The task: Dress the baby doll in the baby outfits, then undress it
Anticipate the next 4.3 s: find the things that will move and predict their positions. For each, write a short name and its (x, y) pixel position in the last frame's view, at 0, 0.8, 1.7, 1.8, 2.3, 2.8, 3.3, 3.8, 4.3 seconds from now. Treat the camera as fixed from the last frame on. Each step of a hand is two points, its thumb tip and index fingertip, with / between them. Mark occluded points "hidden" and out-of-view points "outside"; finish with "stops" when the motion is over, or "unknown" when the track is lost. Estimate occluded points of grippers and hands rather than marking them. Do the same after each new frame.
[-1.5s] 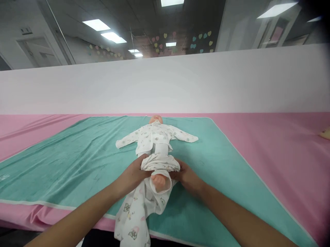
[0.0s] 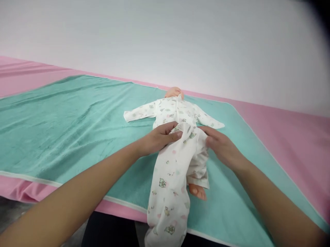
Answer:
white printed baby pants: (176, 172) (179, 172) (171, 168) (170, 164) (176, 161) (184, 161) (193, 169) (195, 160) (187, 157)
left hand: (185, 133)/(183, 137) (182, 130)/(185, 136) (180, 130)/(181, 142) (182, 136)/(180, 144) (177, 129)/(184, 130) (176, 131)/(180, 134) (189, 158)/(194, 146) (193, 162)/(194, 154) (189, 143)/(193, 140)
right hand: (201, 140)/(192, 131) (191, 159)/(180, 144) (189, 162)/(187, 158) (187, 148)/(190, 151) (196, 147)/(186, 136) (198, 156)/(186, 137) (199, 153)/(184, 139) (195, 141)/(187, 131) (195, 150)/(185, 136)

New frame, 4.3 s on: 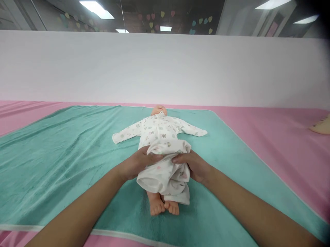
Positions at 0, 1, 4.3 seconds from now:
white printed baby pants: (167, 170) (155, 179) (151, 185)
left hand: (164, 157)/(171, 153) (164, 199)/(160, 166) (143, 183)/(138, 172)
right hand: (173, 162)/(164, 150) (160, 179)/(160, 175) (167, 215)/(147, 186)

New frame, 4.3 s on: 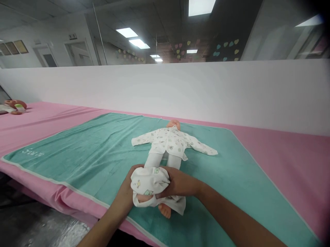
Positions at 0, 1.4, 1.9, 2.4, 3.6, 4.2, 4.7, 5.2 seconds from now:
white printed baby pants: (154, 185) (156, 180) (156, 181) (157, 180) (159, 186) (159, 186) (158, 182) (165, 174)
baby doll: (168, 148) (169, 149) (169, 150) (168, 150) (164, 142) stops
white printed baby shirt: (170, 141) (170, 141) (170, 141) (170, 141) (160, 138) (166, 138) (164, 132) (164, 132)
left hand: (146, 178)/(145, 170) (146, 190)/(145, 170) (150, 185)/(149, 164) (145, 182)/(151, 166) (135, 137)/(136, 135) (149, 144)/(153, 144) (157, 150)/(163, 151) (167, 154)/(166, 161)
right hand: (157, 201)/(148, 179) (158, 185)/(159, 171) (158, 182)/(161, 176) (158, 184)/(160, 173) (174, 133)/(174, 136) (196, 154)/(195, 156) (176, 182)/(180, 179) (177, 155)/(175, 140)

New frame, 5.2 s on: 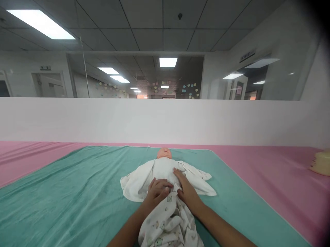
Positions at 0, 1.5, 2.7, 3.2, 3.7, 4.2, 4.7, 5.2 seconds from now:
white printed baby pants: (169, 221) (171, 214) (170, 206) (173, 207) (172, 209) (171, 212) (171, 220) (172, 227)
baby doll: (165, 173) (165, 173) (169, 177) (169, 177) (170, 177) (170, 178) (167, 181) (167, 181)
left hand: (170, 192)/(169, 202) (152, 181)/(155, 180) (155, 173)/(153, 179) (158, 188)/(163, 180) (160, 181)/(158, 181) (157, 178)/(156, 175) (156, 175)/(154, 178) (157, 181)/(150, 184)
right hand: (178, 190)/(173, 172) (177, 174)/(175, 161) (179, 169)/(181, 173) (182, 175)/(179, 170) (180, 175)/(175, 174) unknown

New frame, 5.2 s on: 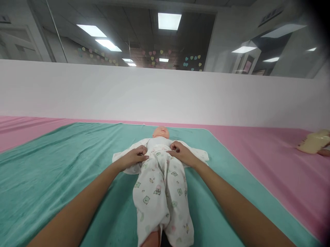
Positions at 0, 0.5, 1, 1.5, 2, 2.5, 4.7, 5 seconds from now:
white printed baby pants: (162, 194) (162, 190) (161, 189) (160, 189) (162, 188) (162, 187) (166, 187) (165, 187)
left hand: (149, 156)/(142, 158) (148, 145)/(145, 151) (153, 141)/(149, 145) (151, 143)/(152, 145) (154, 144)/(149, 147) (151, 143)/(149, 146) (148, 156)/(148, 156) (148, 156)/(148, 156)
right hand: (169, 151)/(173, 151) (172, 149)/(175, 153) (168, 150)/(175, 153) (168, 150)/(173, 151) (176, 144)/(180, 150) (175, 145)/(179, 151) (174, 155)/(172, 152) (175, 154)/(176, 154)

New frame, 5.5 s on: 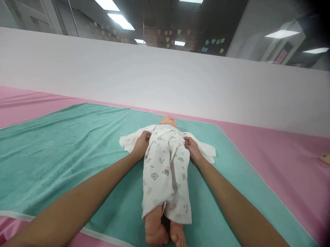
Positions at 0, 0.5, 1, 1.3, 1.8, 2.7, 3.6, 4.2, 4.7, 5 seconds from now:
left hand: (152, 139)/(152, 136) (152, 201)/(156, 196) (141, 205)/(147, 188) (147, 195)/(148, 202) (147, 188)/(142, 207) (143, 225)/(163, 211) (157, 134)/(157, 135) (155, 129)/(157, 126) (151, 149)/(158, 147) (169, 180)/(174, 181)
right hand: (183, 145)/(182, 141) (185, 154)/(190, 163) (192, 157)/(197, 169) (183, 165)/(191, 175) (179, 178)/(187, 184) (167, 220)/(172, 229) (173, 134)/(176, 136) (178, 129)/(180, 132) (176, 203)/(184, 198) (175, 222)/(185, 210)

